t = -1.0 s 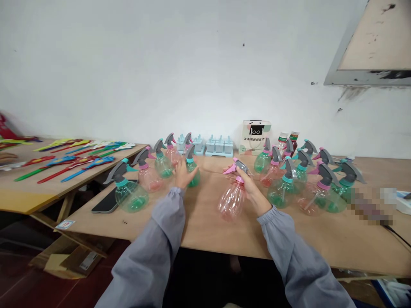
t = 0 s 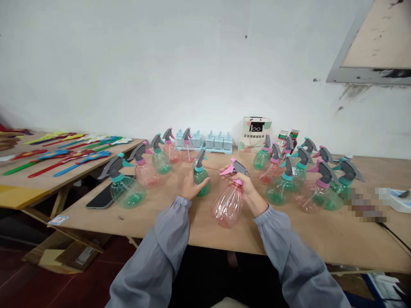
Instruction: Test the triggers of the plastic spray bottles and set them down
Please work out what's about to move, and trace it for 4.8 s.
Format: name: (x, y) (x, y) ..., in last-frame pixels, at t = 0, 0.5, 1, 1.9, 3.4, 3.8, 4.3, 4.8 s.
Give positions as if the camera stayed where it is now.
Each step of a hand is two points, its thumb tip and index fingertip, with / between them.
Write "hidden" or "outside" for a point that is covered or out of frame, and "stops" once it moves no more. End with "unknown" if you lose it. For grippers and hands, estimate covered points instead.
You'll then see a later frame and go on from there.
pink spray bottle: (230, 199) (229, 199) (227, 199) (231, 183) (245, 153) stops
green spray bottle: (201, 177) (201, 178) (201, 177) (201, 177) (201, 177) (203, 178) (227, 185) (228, 188)
left hand: (208, 178)/(199, 165) (208, 178)/(199, 165) (208, 178)/(199, 164) (208, 177)/(200, 165) (208, 178)/(200, 166) (207, 178)/(202, 167) (194, 154)/(190, 148) (195, 151)/(190, 146)
right hand: (232, 177)/(228, 173) (235, 176)/(233, 173) (234, 177)/(232, 173) (234, 164)/(235, 165) (238, 159)/(252, 154) (233, 163)/(246, 157) (222, 170)/(223, 160) (226, 164)/(225, 157)

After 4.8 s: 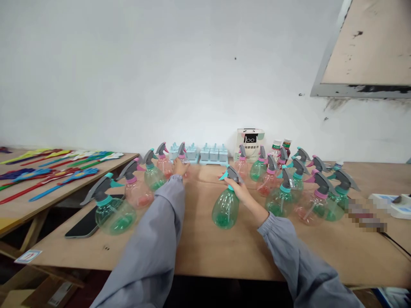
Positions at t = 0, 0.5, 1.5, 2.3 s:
pink spray bottle: (182, 165) (196, 192) (198, 196) (198, 196)
left hand: (190, 165)/(185, 159) (205, 193)/(196, 185) (207, 198)/(198, 189) (208, 198)/(195, 185)
right hand: (223, 178)/(221, 171) (228, 182)/(223, 178) (231, 187)/(227, 183) (230, 187)/(225, 182)

